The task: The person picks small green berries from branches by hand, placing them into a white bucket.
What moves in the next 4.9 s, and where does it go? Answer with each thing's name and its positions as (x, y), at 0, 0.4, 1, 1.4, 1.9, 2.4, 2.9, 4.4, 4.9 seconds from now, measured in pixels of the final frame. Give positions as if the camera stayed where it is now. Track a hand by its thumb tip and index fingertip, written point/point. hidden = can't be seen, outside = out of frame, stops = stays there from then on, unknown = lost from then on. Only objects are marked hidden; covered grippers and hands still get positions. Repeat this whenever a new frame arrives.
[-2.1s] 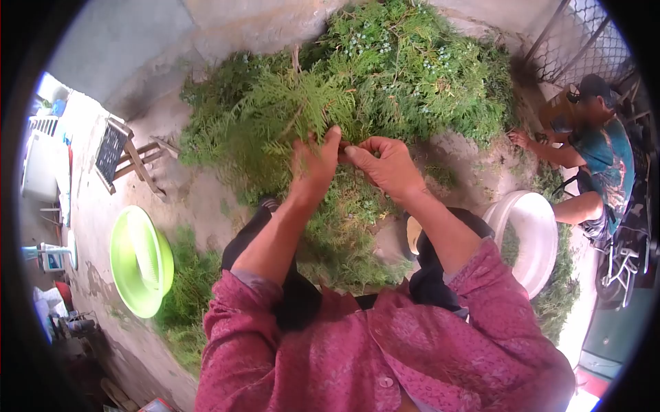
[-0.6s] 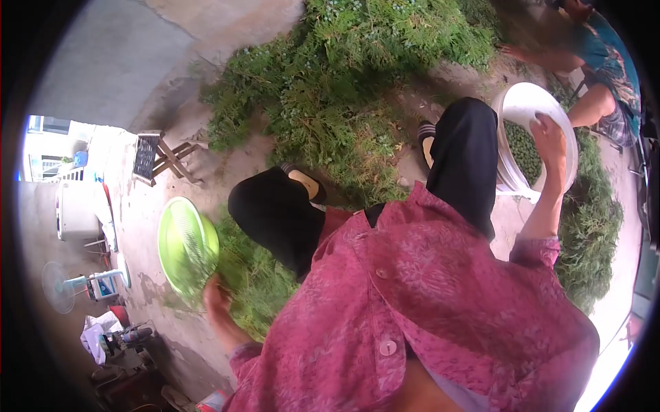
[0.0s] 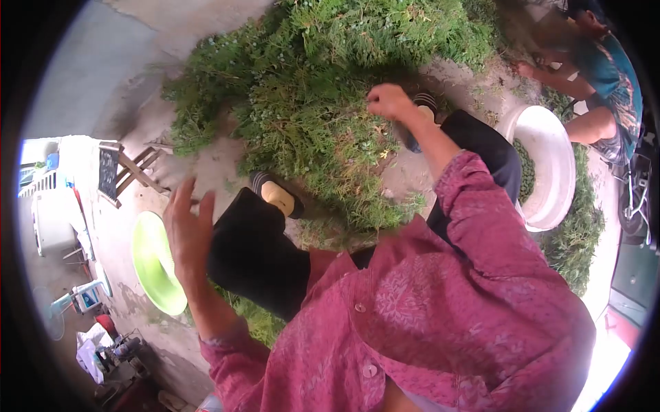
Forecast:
small cypress sprig with berries: hidden hidden hidden hidden (303, 102) (296, 106) (301, 126) (287, 130) hidden
left hand: (210, 199)/(194, 183) (273, 163)/(269, 146) (282, 155)/(278, 139) (279, 153)/(274, 138) (289, 131)/(282, 124) (291, 115)/(296, 117) (293, 133)/(298, 139) (280, 146)/(285, 151) (297, 203)/(301, 191)
right hand: (372, 109)/(374, 103) (382, 133)/(383, 128) (379, 135)/(380, 136) (371, 152)/(374, 152) (305, 122)/(312, 127) (288, 140)/(290, 136) (305, 117)/(306, 97) (372, 88)/(369, 93) (549, 164)/(555, 157)

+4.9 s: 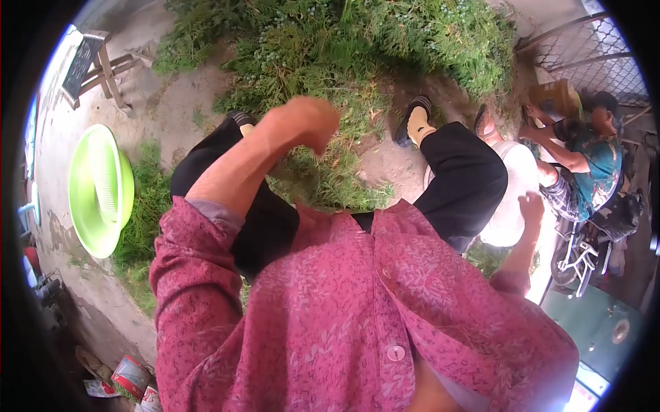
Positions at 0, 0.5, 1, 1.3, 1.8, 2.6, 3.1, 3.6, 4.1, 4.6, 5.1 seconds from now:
tiny sprig with green berries: hidden hidden hidden hidden hidden (345, 107) (348, 76) (355, 86) hidden hidden hidden
left hand: (313, 148)/(318, 138) (307, 95)/(300, 87) (312, 90)/(310, 73) (316, 95)/(315, 78) (313, 99)/(315, 79) (313, 94)/(314, 75) (349, 87)/(342, 82) (347, 93)/(342, 101) (338, 162)/(336, 155) (310, 98)/(305, 73) (295, 92)/(289, 73)
right hand: (523, 194)/(528, 190) (365, 135)/(368, 133) (358, 147)/(359, 143) (360, 129)/(362, 133) (357, 133)/(359, 131) (343, 104)/(343, 102) (356, 79)/(353, 71) (364, 78)/(362, 80) (454, 86)/(455, 80) (509, 153)/(514, 155) (368, 96)/(370, 91)

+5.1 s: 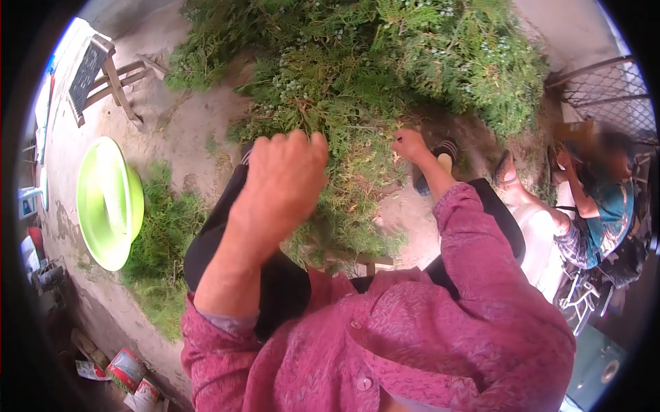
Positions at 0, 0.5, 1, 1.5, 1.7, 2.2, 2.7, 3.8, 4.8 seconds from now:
forked cypress branch with berries: hidden hidden hidden (293, 106) (312, 118) (399, 121) (407, 57) (384, 61) (399, 61)
left hand: (316, 178)/(310, 155) (337, 193)/(345, 170) (335, 204)/(342, 181) (325, 201)/(332, 175) (323, 194)/(325, 176) (395, 159)/(372, 77) (436, 97)/(433, 75) (370, 26)/(385, 26) (312, 14)/(320, 20)
right hand: (395, 145)/(397, 138) (381, 138)/(381, 131) (359, 124)/(361, 127) (303, 119)/(312, 116) (324, 126)/(331, 127) (408, 125)/(402, 128) (532, 98)/(491, 78) (450, 123)/(459, 102) (432, 127)/(424, 118)

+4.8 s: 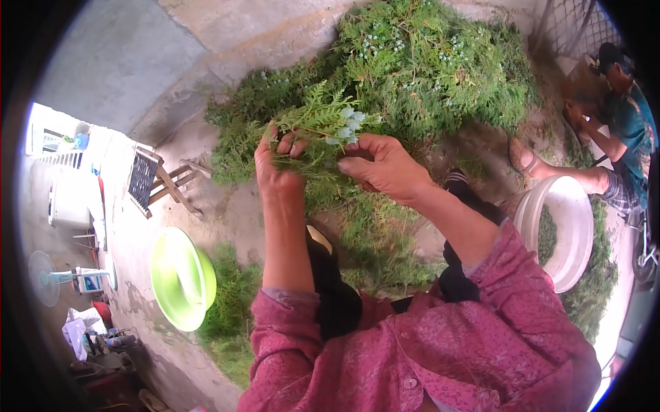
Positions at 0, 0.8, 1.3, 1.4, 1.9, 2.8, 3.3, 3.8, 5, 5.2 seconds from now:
forked cypress branch with berries: (318, 132) (302, 137) (308, 141) (306, 140) (299, 135) (311, 139) (334, 142) (349, 108) (322, 111) (322, 117)
left hand: (268, 126)/(272, 128) (251, 135)/(249, 139) (259, 132)/(257, 137) (257, 132)/(257, 137) (250, 133)/(249, 142) (263, 127)/(265, 132) (319, 119)/(330, 116) (322, 119)/(309, 114) (317, 121)/(324, 117) (318, 121)/(325, 117)
right hand: (342, 163)/(342, 159) (356, 148)/(351, 150) (330, 162)/(332, 168) (332, 164)/(333, 167) (362, 151)/(354, 145) (375, 171)/(363, 171) (377, 151)/(364, 137) (381, 154)/(385, 150) (363, 146)/(372, 139) (357, 143)/(362, 146)

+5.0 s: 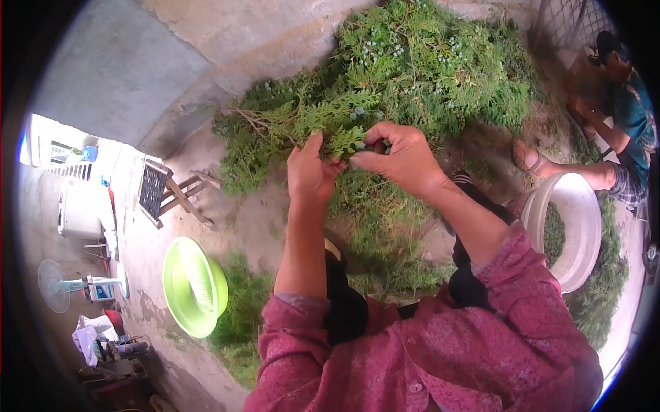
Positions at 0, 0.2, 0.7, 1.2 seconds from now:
left hand: (316, 133)/(323, 128) (317, 133)/(324, 129) (310, 131)/(317, 133) (329, 137)/(333, 139)
right hand: (360, 156)/(368, 149) (353, 154)/(359, 155) (371, 142)/(365, 142) (357, 163)/(363, 165)

